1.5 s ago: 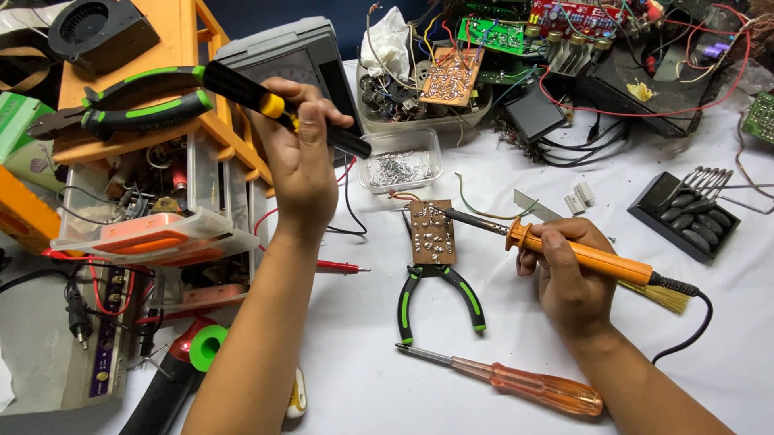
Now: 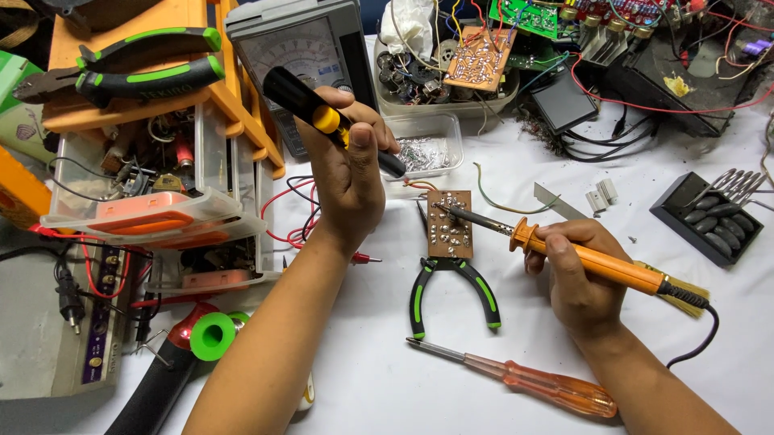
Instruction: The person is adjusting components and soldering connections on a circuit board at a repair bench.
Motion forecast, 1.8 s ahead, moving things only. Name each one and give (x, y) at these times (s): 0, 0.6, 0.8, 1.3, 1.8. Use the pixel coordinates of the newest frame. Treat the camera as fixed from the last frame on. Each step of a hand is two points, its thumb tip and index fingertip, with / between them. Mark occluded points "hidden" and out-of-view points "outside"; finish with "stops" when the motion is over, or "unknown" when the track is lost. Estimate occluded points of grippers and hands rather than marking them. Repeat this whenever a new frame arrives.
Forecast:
black and yellow desoldering pump: (336, 126) (344, 128) (347, 128) (351, 132) (352, 135)
left hand: (357, 130)/(351, 102) (368, 135)/(355, 98) (374, 135)/(359, 95) (379, 142)/(365, 98) (377, 144)/(369, 103)

